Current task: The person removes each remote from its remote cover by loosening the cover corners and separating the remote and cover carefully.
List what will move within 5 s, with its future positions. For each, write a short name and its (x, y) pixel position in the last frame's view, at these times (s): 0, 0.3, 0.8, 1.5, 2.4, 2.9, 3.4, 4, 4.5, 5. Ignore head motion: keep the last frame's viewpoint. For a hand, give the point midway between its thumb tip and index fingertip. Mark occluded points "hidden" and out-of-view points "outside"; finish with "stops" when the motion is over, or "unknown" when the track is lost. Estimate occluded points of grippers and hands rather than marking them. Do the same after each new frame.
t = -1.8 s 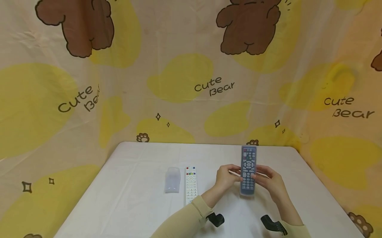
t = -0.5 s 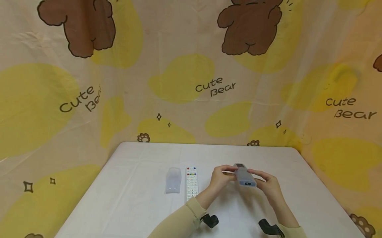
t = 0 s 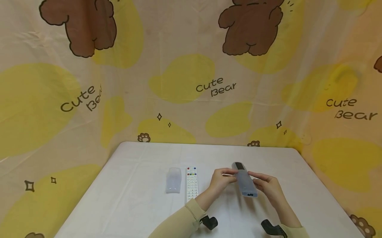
black remote control: (244, 178) (244, 180) (244, 183) (243, 188) stops
translucent silicone remote cover: (245, 180) (246, 183) (245, 186) (244, 191) stops
left hand: (235, 176) (237, 177) (235, 179) (235, 184) (234, 186) (234, 186) (231, 174) (233, 171) (233, 167) (234, 164)
right hand: (250, 176) (249, 176) (248, 178) (246, 183) (245, 185) (246, 187) (246, 187) (246, 187) (246, 184) (246, 183)

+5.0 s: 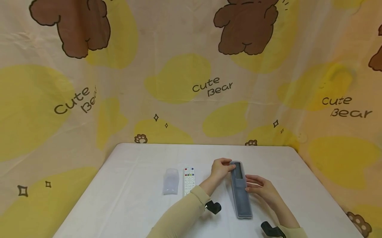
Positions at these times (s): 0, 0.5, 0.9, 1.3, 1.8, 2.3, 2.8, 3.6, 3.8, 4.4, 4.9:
left hand: (232, 164) (233, 163) (234, 162) (236, 162) (237, 163) (238, 163) stops
right hand: (244, 182) (244, 182) (245, 181) (247, 181) (247, 181) (247, 167) (246, 163) stops

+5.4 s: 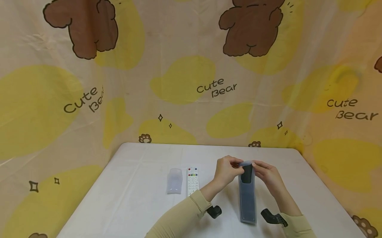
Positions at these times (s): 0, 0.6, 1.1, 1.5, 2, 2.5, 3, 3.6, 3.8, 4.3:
black remote control: (247, 190) (246, 189) (247, 189) (245, 183) (244, 172) stops
translucent silicone remote cover: (247, 194) (246, 193) (247, 193) (245, 188) (242, 178) stops
left hand: (241, 166) (238, 164) (238, 163) (238, 159) (239, 155) (239, 156) (237, 156) (236, 156) (236, 156) (234, 159)

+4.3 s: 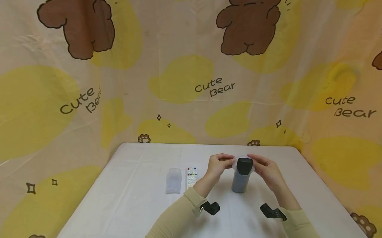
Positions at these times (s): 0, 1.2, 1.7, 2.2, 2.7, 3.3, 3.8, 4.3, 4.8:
left hand: (233, 159) (232, 165) (232, 166) (232, 167) (231, 171) (231, 172) (231, 173) stops
right hand: (248, 158) (249, 165) (250, 167) (250, 167) (248, 172) (248, 173) (248, 174) stops

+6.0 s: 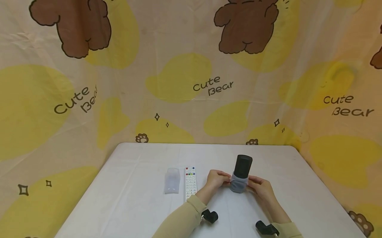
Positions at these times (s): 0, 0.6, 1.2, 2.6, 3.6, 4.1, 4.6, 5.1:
right hand: (245, 181) (245, 182) (245, 182) (246, 179) (249, 163) (249, 160) (244, 158) (245, 160)

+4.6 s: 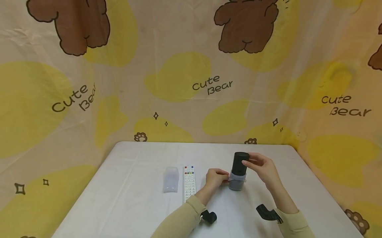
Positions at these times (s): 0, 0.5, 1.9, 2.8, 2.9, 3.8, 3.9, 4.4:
black remote control: (239, 169) (240, 170) (243, 166) (246, 165) (246, 165) (247, 168) (248, 169) (248, 174)
translucent silicone remote cover: (236, 181) (237, 181) (234, 177) (234, 175) (233, 174) (227, 168) stops
left hand: (227, 176) (227, 176) (225, 173) (224, 171) (224, 170) (218, 163) (218, 163) (216, 160)
right hand: (243, 158) (244, 159) (252, 158) (256, 157) (257, 157) (262, 169) (262, 171) (262, 177)

